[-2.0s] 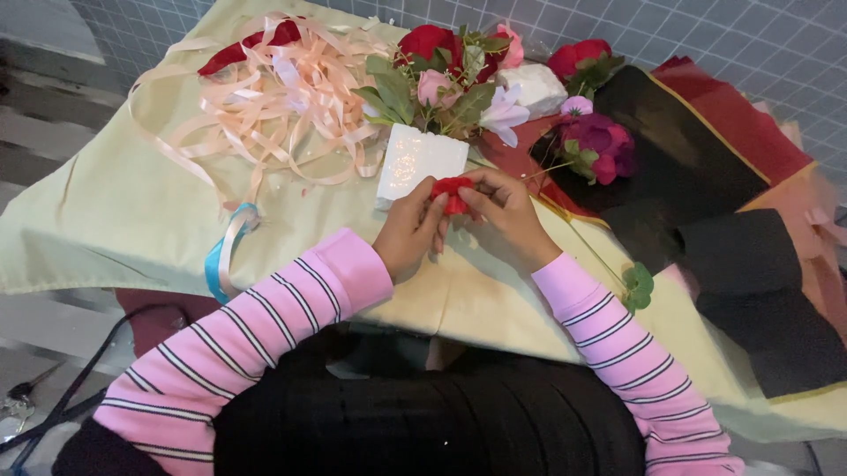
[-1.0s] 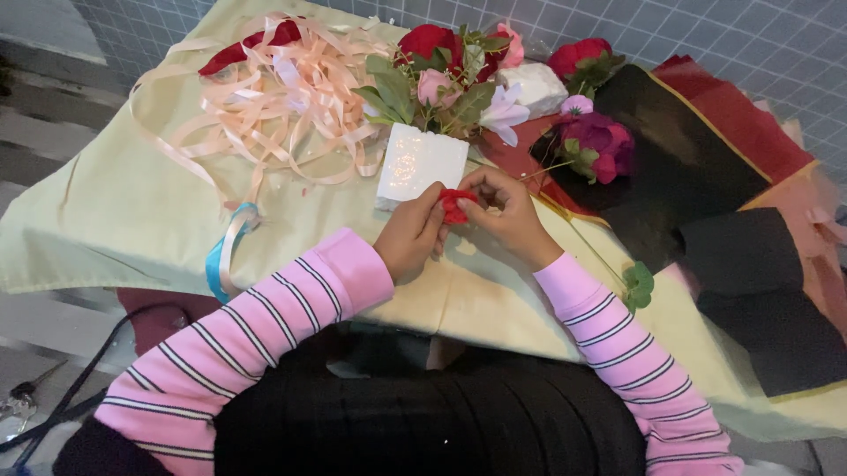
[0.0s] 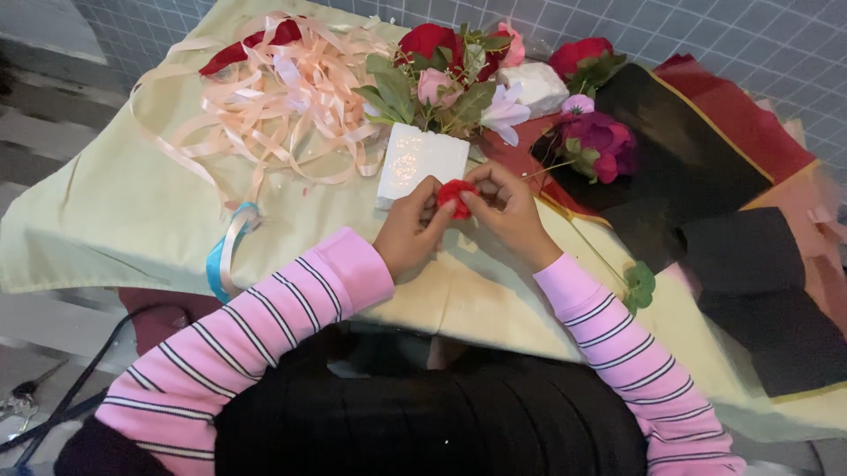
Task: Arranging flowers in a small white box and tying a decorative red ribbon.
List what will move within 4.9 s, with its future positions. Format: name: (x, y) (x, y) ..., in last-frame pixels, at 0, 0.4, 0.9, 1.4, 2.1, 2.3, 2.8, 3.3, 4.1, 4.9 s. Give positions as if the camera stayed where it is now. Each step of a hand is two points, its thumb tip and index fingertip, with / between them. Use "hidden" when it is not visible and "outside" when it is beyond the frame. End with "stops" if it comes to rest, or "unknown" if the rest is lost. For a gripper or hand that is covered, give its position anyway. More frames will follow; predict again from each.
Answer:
left hand: (452, 205)/(451, 211) (441, 197)/(449, 215) (447, 202)/(450, 219) (438, 198)/(448, 207) (440, 200)/(448, 210) (437, 197)/(446, 206) (449, 202)/(449, 208) stops

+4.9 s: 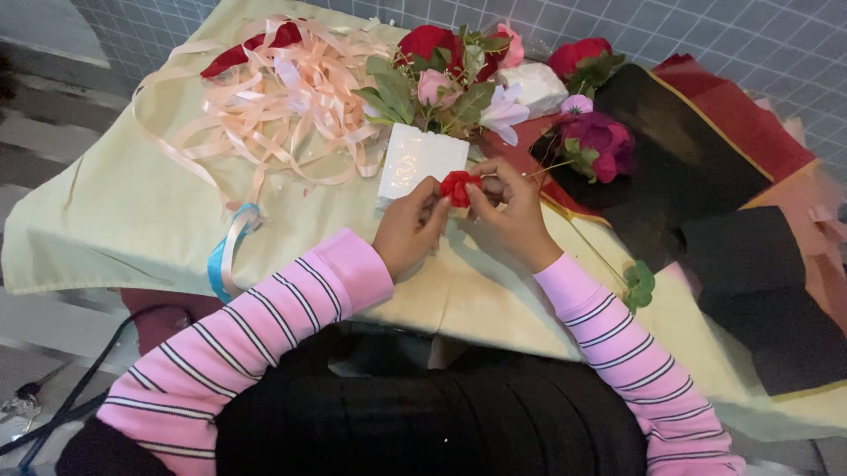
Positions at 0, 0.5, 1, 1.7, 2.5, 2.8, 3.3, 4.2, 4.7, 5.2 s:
small red artificial flower on a green stem: (459, 188) (457, 201) (454, 203) (459, 199) (449, 202) (455, 211) (456, 197) (457, 204) (457, 208) (457, 195)
right hand: (467, 187)/(468, 176) (455, 200)/(456, 186) (451, 208)/(453, 189) (457, 196)/(451, 189) (467, 192)/(460, 205) (455, 194)/(462, 211) (463, 196)/(468, 202) (466, 195)/(465, 193) (460, 194)/(460, 192) (469, 196)/(465, 177)

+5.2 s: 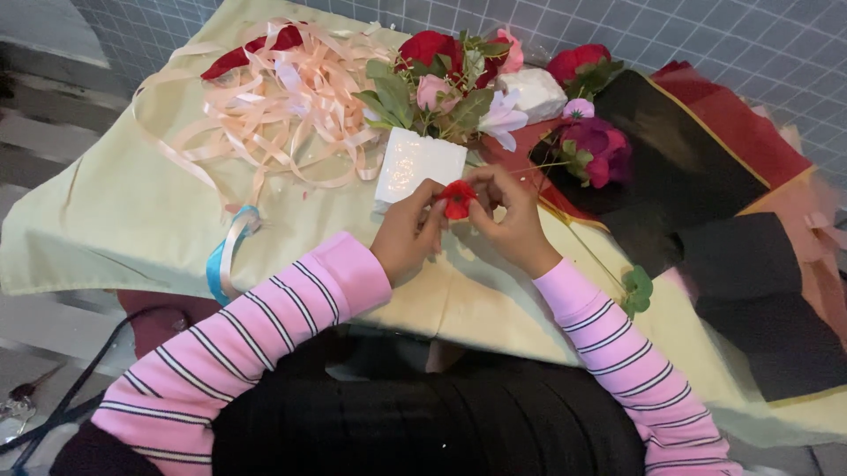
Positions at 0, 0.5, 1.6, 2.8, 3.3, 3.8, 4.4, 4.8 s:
small red artificial flower on a green stem: (457, 200) (453, 202) (453, 200) (452, 211) (443, 215) (449, 210) (451, 217) (456, 215)
left hand: (441, 204)/(451, 203) (451, 210)/(451, 205) (445, 205)/(449, 210) (441, 201)/(447, 213) (449, 206)/(441, 203) (443, 206)/(449, 201) (450, 221)/(452, 182) (445, 211)/(445, 171)
right hand: (469, 201)/(464, 181) (462, 198)/(461, 190) (462, 198)/(463, 197) (455, 201)/(455, 198) (450, 215)/(452, 207) (458, 200)/(461, 204) (447, 211)/(451, 195) (460, 206)/(457, 194)

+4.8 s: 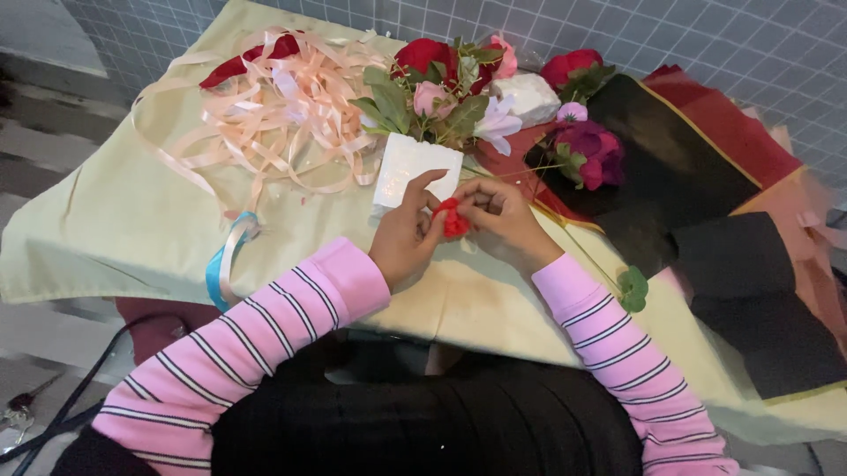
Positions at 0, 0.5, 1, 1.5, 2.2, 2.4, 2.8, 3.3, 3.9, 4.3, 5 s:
small red artificial flower on a green stem: (451, 218) (454, 220) (451, 205) (454, 210) (440, 203) (445, 206) (447, 206) (444, 209) (451, 206) (440, 205) (437, 206)
left hand: (440, 215)/(440, 175) (443, 215)/(441, 172) (437, 213)/(436, 165) (440, 215)/(438, 168) (438, 207)/(441, 209) (443, 212)/(441, 207) (448, 217)/(448, 215) (445, 215)/(440, 227) (450, 222)/(448, 222) (439, 211)/(436, 220) (450, 221)/(434, 222)
right hand: (455, 210)/(452, 198) (464, 216)/(455, 202) (461, 200)/(463, 187) (457, 205)/(455, 194) (447, 217)/(453, 201) (452, 214)/(457, 202) (454, 213)/(464, 218) (451, 210)/(456, 216) (457, 209)/(458, 202) (452, 214)/(452, 207) (450, 215)/(447, 208)

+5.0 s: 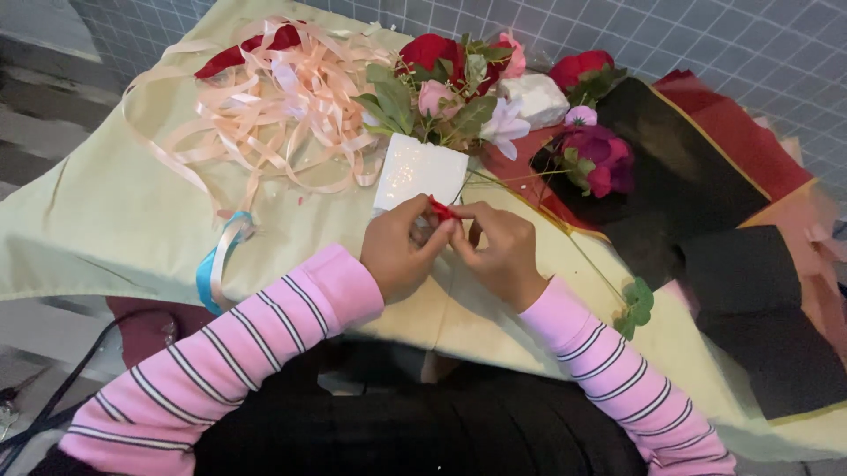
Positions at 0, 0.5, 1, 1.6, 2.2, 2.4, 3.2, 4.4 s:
left hand: (455, 227)/(438, 227) (447, 224)/(437, 234) (446, 223)/(438, 233) (451, 228)/(436, 231) (448, 227)/(445, 228) (444, 222)/(441, 224) (446, 223)/(443, 233) (422, 210)/(427, 229)
right hand: (455, 220)/(452, 213) (451, 224)/(448, 210) (456, 219)/(453, 216) (456, 222)/(454, 215) (462, 214)/(458, 210) (463, 211)/(461, 207) (457, 210)/(458, 211) (498, 181)/(497, 168)

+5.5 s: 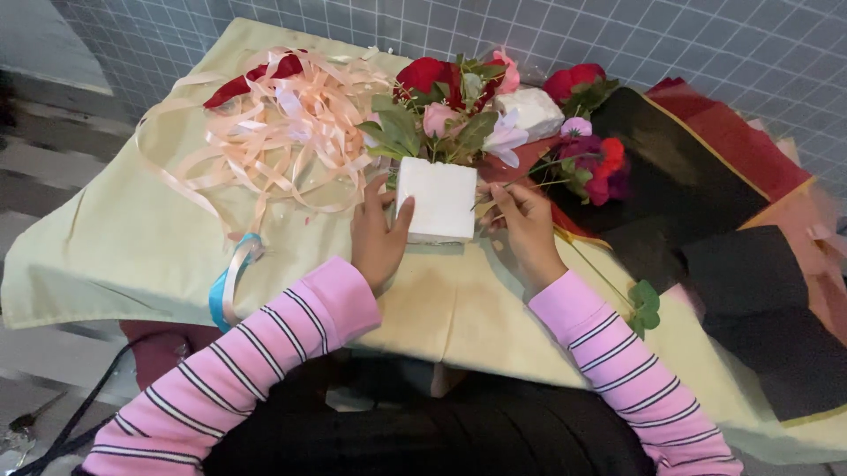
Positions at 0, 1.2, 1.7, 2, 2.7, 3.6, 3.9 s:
small red artificial flower on a green stem: (609, 156) (638, 256) (605, 283) (605, 270) (591, 241) (582, 239) (561, 254)
white foam box with flower arrangement: (437, 200) (456, 216) stops
left hand: (411, 202)/(386, 177) (445, 240)/(417, 185) (444, 237)/(414, 186) (444, 238)/(418, 186) stops
right hand: (495, 185)/(482, 187) (522, 190)/(507, 189) (521, 191)/(504, 178) (507, 201)/(497, 218) (488, 214)/(490, 235) (506, 219)/(523, 203) (509, 212)/(525, 202)

